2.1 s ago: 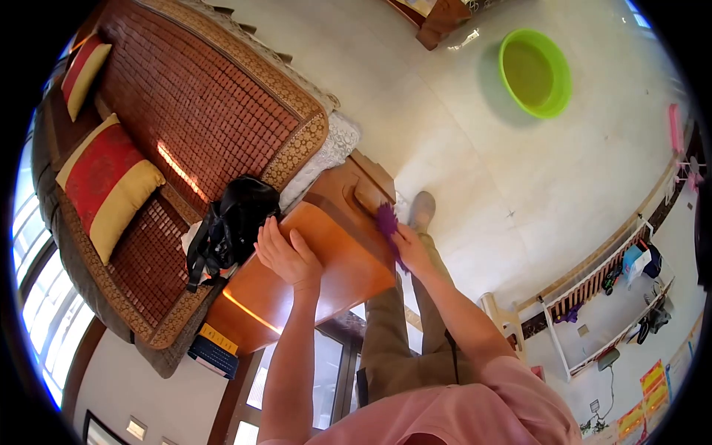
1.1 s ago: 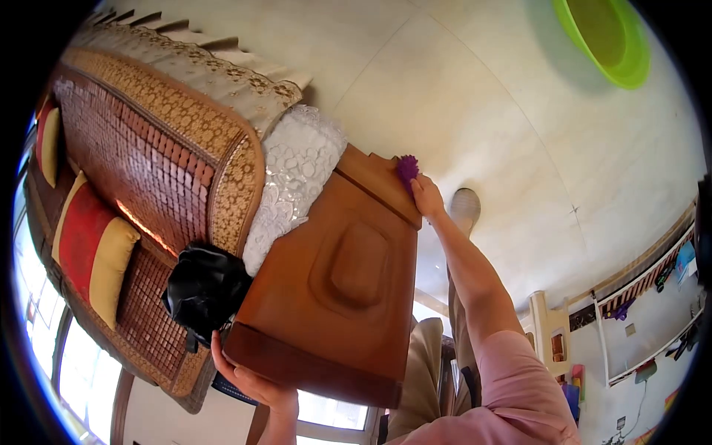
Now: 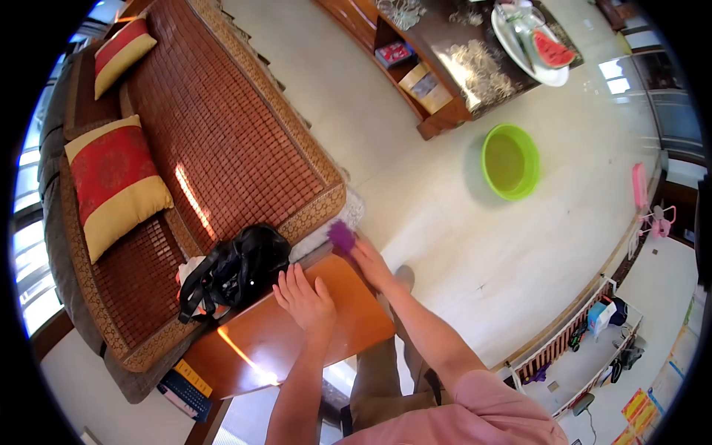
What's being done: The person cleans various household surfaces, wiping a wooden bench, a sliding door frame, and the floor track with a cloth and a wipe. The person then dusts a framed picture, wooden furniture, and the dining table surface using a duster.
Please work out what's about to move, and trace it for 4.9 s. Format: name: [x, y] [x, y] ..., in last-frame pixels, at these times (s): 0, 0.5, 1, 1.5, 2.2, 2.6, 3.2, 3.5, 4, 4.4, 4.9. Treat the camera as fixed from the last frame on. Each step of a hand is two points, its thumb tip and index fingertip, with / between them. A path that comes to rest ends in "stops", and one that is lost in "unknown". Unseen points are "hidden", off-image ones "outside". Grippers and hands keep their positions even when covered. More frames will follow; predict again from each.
purple fluffy duster: [342, 236] [499, 141] [465, 71] [481, 45] [480, 49] [436, 22] [456, 19] [485, 55] [451, 41] [486, 51] [495, 80]
left hand: [316, 279]/[296, 265] [316, 279]/[296, 264] [317, 279]/[295, 266] [318, 277]/[297, 267] [314, 290]/[294, 273] [299, 291]/[293, 273] [301, 204]/[298, 200] [279, 155]/[276, 155] [254, 97]/[250, 100] [346, 40]/[342, 38] [392, 33]/[394, 26]
right hand: [353, 249]/[350, 243] [499, 138]/[495, 137] [464, 84]/[460, 72] [477, 48]/[480, 37] [473, 56]/[478, 43] [432, 33]/[431, 20] [453, 27]/[453, 16] [482, 65]/[486, 50] [445, 49]/[448, 35] [479, 54]/[486, 48] [493, 79]/[500, 78]

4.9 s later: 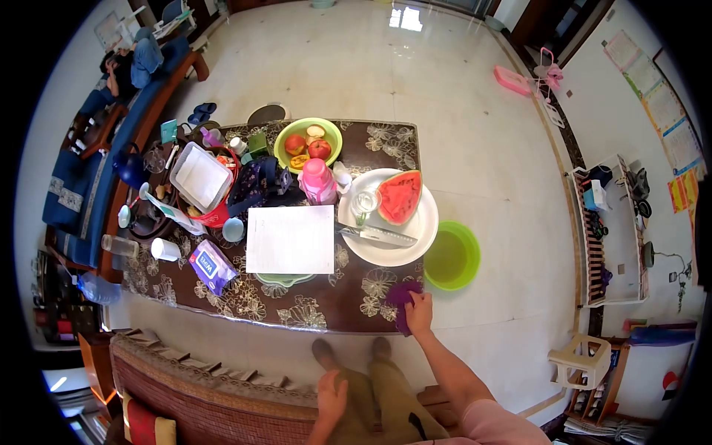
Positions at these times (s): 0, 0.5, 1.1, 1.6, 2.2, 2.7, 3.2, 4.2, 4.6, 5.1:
purple fluffy duster: [405, 301] [364, 304] [283, 304] [324, 303] [314, 306] [299, 303] [305, 311] [380, 315] [380, 307] [434, 143]
left hand: [346, 383]/[337, 371] [370, 313]/[362, 291] [282, 299]/[267, 292] [328, 303]/[314, 286] [319, 312]/[308, 292] [311, 299]/[307, 286] [305, 308]/[294, 296] [386, 322]/[387, 306] [368, 311]/[365, 300] [331, 285]/[316, 287]
right hand: [404, 303]/[406, 294] [389, 339]/[391, 327] [395, 403]/[392, 394] [393, 402]/[390, 393] [378, 402]/[375, 393] [386, 402]/[382, 395] [424, 384]/[420, 375] [392, 330]/[388, 320] [383, 322]/[372, 305] [440, 149]/[441, 141]

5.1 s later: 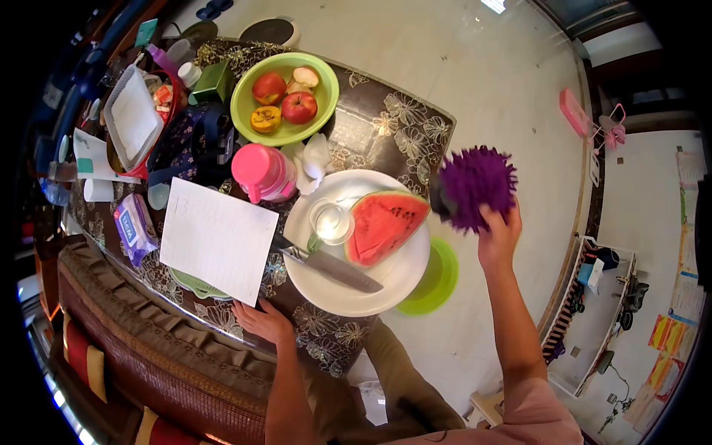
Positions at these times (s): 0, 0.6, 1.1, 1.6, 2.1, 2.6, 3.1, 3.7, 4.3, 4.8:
purple fluffy duster: [475, 189] [427, 138] [428, 133] [416, 135] [414, 124] [369, 138] [392, 138] [393, 124] [391, 145] [414, 139]
left hand: [258, 300]/[239, 298] [260, 299]/[237, 301] [259, 299]/[237, 301] [260, 301]/[237, 302] [262, 301]/[238, 303] [264, 298]/[238, 299] [263, 299]/[238, 300] [262, 297]/[237, 301] [261, 299]/[237, 299] [333, 306]/[334, 301]
right hand: [480, 207]/[487, 192] [439, 145]/[442, 131] [430, 145]/[431, 133] [421, 145]/[421, 132] [412, 133]/[414, 121] [375, 148]/[375, 139] [397, 148]/[397, 132] [391, 146]/[389, 132] [400, 161]/[400, 146] [416, 147]/[418, 135]

